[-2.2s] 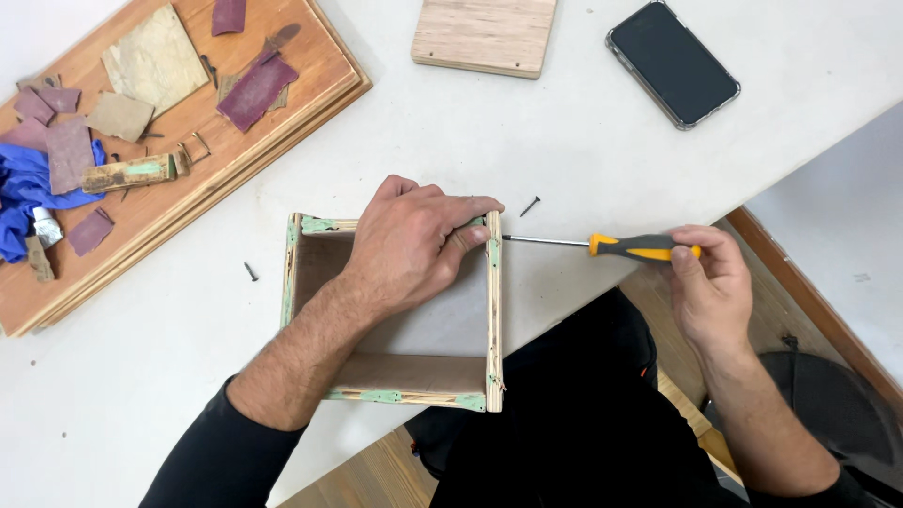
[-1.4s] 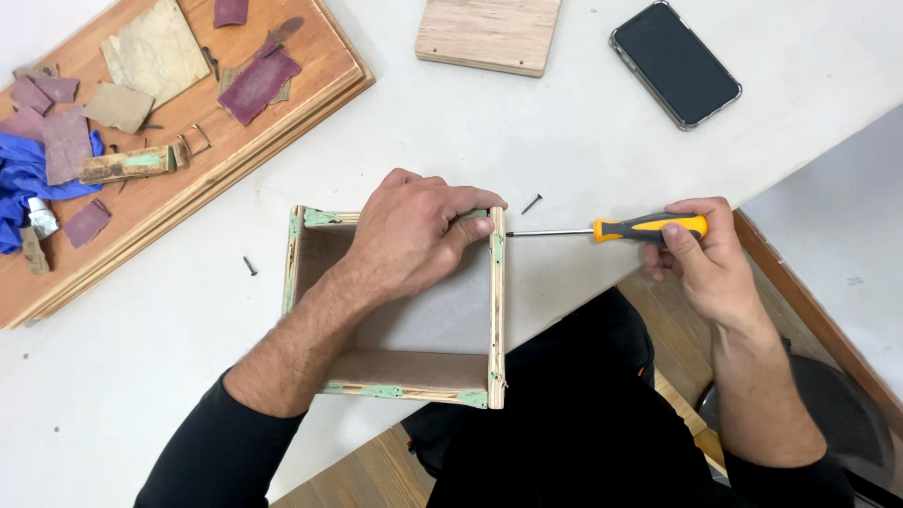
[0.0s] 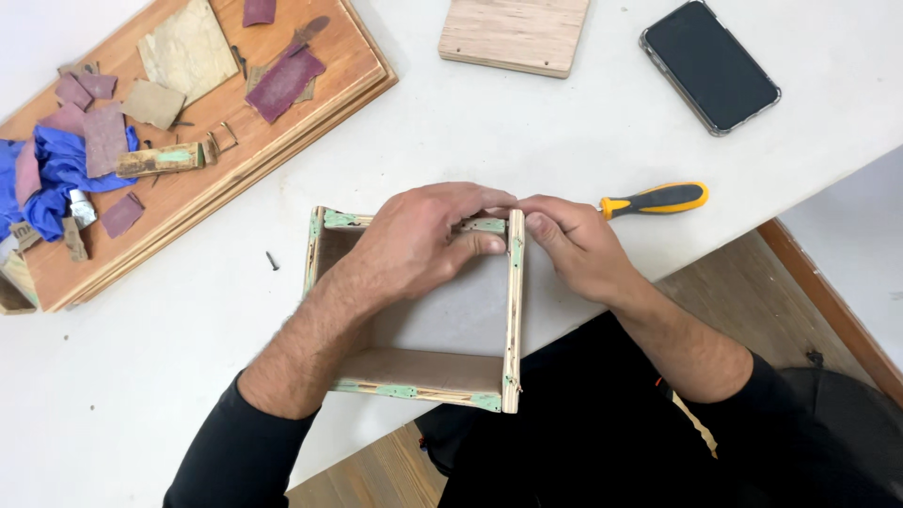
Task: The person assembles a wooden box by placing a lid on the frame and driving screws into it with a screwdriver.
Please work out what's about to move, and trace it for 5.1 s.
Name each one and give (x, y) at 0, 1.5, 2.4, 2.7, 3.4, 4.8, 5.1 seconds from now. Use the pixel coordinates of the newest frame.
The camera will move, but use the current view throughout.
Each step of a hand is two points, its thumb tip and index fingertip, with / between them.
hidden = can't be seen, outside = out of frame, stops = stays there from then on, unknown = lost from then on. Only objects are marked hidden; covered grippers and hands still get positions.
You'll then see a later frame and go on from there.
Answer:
wooden box frame: (413, 309) (416, 310) (408, 302) (408, 302) (399, 294) (381, 287) (382, 285)
left hand: (511, 240)/(519, 198) (498, 234)/(508, 194) (491, 227)/(526, 236) (495, 228)/(511, 207) (491, 230)/(441, 242) (505, 268)/(475, 249) (507, 266)/(477, 249)
right hand: (532, 205)/(494, 209) (520, 237)/(507, 213) (529, 244)/(493, 208) (533, 243)/(489, 209) (522, 243)/(481, 218) (522, 202)/(520, 174) (499, 219)/(495, 196)

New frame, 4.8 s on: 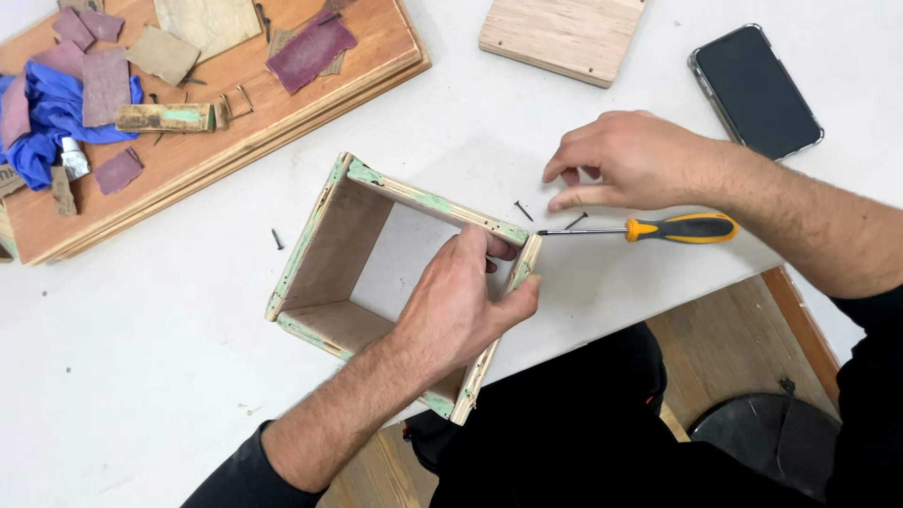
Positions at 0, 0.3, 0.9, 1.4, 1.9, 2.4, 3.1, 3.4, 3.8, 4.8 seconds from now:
wooden box frame: (404, 285) (405, 284) (402, 270) (406, 267) stops
yellow and grey screwdriver: (649, 229) (649, 229) (649, 229) (649, 229) (649, 229) (643, 228) (677, 243) (679, 244) (673, 250) (702, 245)
black screw: (522, 210) (522, 210) (533, 214) (544, 219) (536, 223) (544, 224) stops
left hand: (538, 282)/(503, 256) (541, 281)/(506, 256) (534, 264)/(497, 238) (531, 261)/(497, 232) stops
right hand: (555, 212)/(556, 182) (525, 224)/(521, 199) (558, 199)/(552, 198) (556, 213)/(551, 205) (542, 219)/(537, 228) (597, 222)/(621, 207) (691, 256)/(705, 230) (694, 257)/(707, 232) (689, 260)/(706, 238) (787, 263)/(793, 261)

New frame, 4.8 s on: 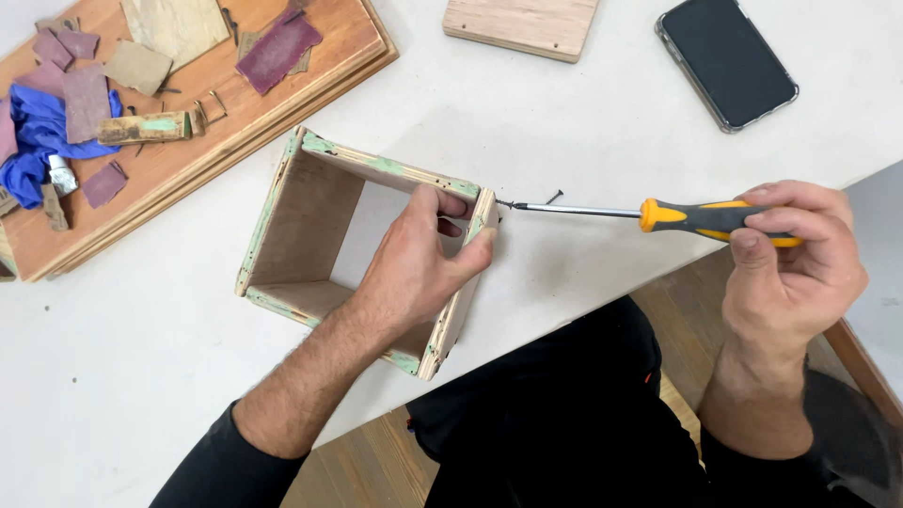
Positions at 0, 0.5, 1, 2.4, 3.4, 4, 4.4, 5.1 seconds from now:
yellow and grey screwdriver: (669, 216) (664, 213) (662, 206) (647, 230) (647, 230) (643, 230) (643, 223) (638, 234)
right hand: (745, 226)/(755, 223) (749, 216)/(758, 212) (745, 187)/(746, 184) (772, 233)/(732, 236) (730, 256)/(760, 218) (745, 230)/(714, 236) (761, 229)/(725, 219) (737, 253)/(716, 231)

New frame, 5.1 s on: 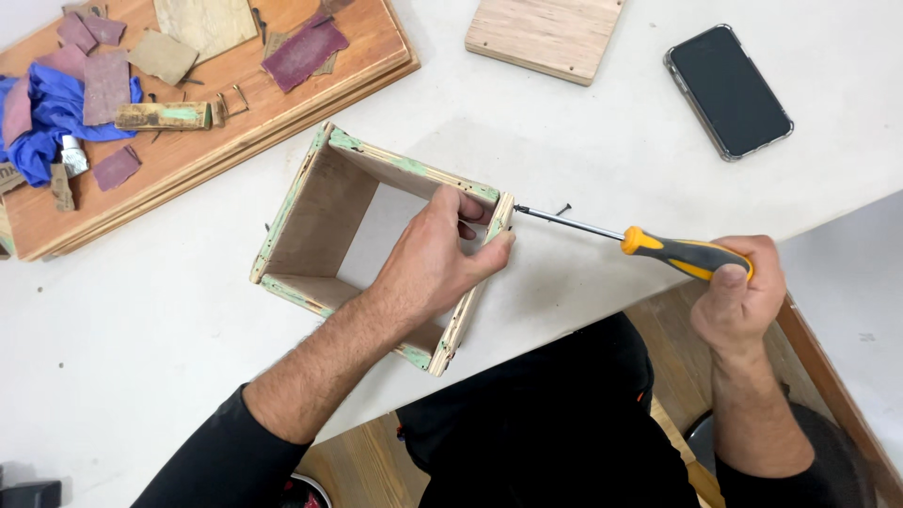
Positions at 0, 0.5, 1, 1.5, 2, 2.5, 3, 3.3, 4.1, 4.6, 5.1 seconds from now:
yellow and grey screwdriver: (646, 244) (647, 236) (643, 236) (643, 235) (637, 236) (636, 240) (638, 231) (637, 234) (632, 235) (637, 217) (632, 171)
left hand: (508, 244)/(476, 223) (508, 244)/(474, 226) (507, 243)/(473, 223) (507, 243)/(474, 225) (506, 243)/(473, 225) (504, 237)/(472, 220) (504, 237)/(471, 218) (503, 236)/(471, 221) (505, 241)/(481, 230) (510, 256)/(462, 273) (476, 309)/(441, 316)
right hand: (736, 270)/(715, 250) (736, 250)/(715, 236) (698, 261)/(723, 233) (737, 241)/(710, 252) (693, 243)/(684, 243) (658, 272)/(660, 224) (663, 238)/(651, 232) (656, 259)/(661, 223) (632, 241)/(665, 203) (652, 227)/(652, 201) (641, 176)/(646, 155)

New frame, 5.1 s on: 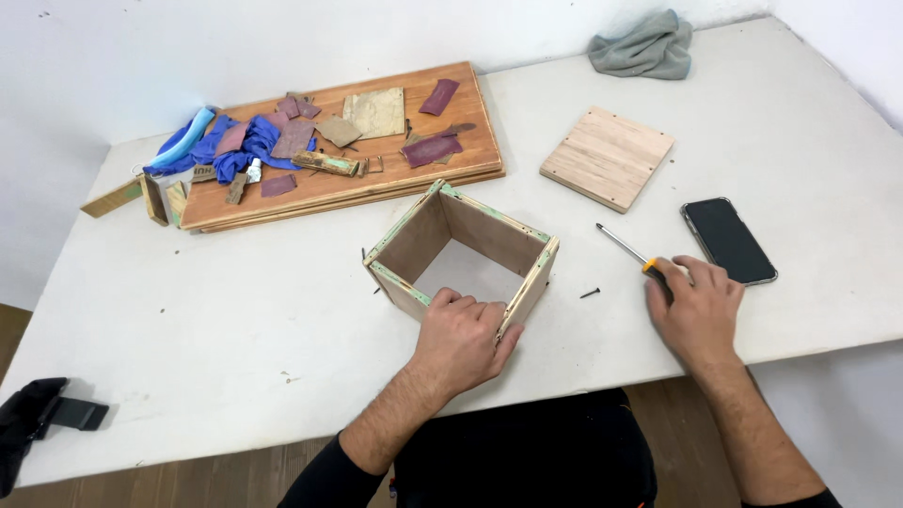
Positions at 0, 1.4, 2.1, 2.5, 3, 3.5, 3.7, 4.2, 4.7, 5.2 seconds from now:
wooden box frame: (461, 261) (482, 271) stops
yellow and grey screwdriver: (648, 264) hidden (657, 282) (657, 282) hidden hidden hidden (650, 264) (681, 198) (567, 74)
black screw: (590, 292) (538, 218) hidden hidden (539, 222) stops
left hand: (519, 325)/(491, 325) (416, 208)/(428, 236) (415, 208)/(423, 245) (414, 208)/(421, 247) (412, 208)/(422, 244) (413, 209)/(419, 245) (413, 208)/(418, 246) (410, 203)/(417, 239) (406, 202)/(428, 229) (402, 203)/(427, 230)
right hand: (656, 280)/(660, 264) (555, 205)/(546, 209) (540, 218)/(530, 221) (533, 220)/(537, 216) (522, 253)/(553, 217) (517, 227)/(549, 217) (543, 244)/(554, 205) (663, 306)/(671, 275) (734, 155)/(754, 144) (621, 33)/(608, 1)

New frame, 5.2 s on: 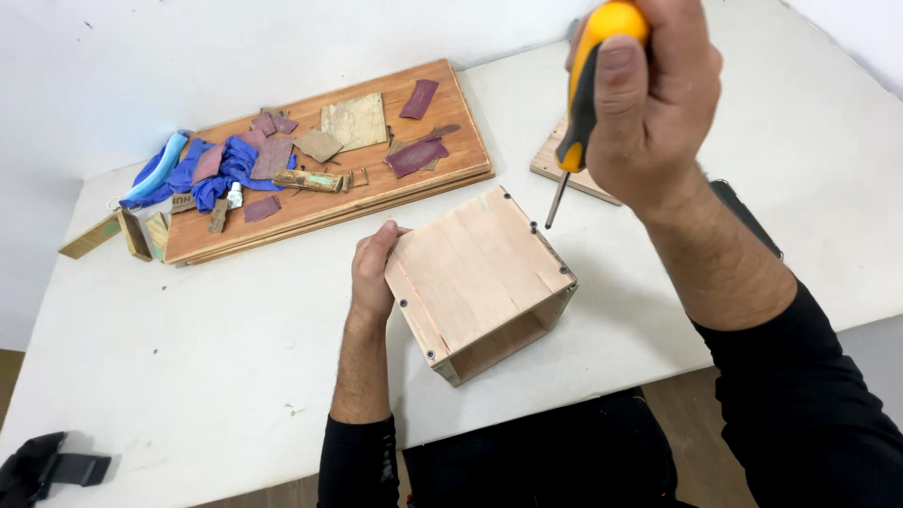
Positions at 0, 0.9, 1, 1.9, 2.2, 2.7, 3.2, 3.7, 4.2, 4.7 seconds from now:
yellow and grey screwdriver: (581, 124) (532, 129) (537, 124) (551, 117) (540, 115) (527, 145) (536, 145) (547, 140) (551, 146) (538, 141)
right hand: (626, 44)/(605, 5) (496, 86)/(486, 79) (501, 90)/(512, 8) (488, 75)/(535, 22) (547, 48)/(530, 7) (544, 128)/(498, 78) (535, 127)/(501, 79) (498, 156)/(519, 78) (496, 157)/(533, 75) (519, 104)/(473, 47)

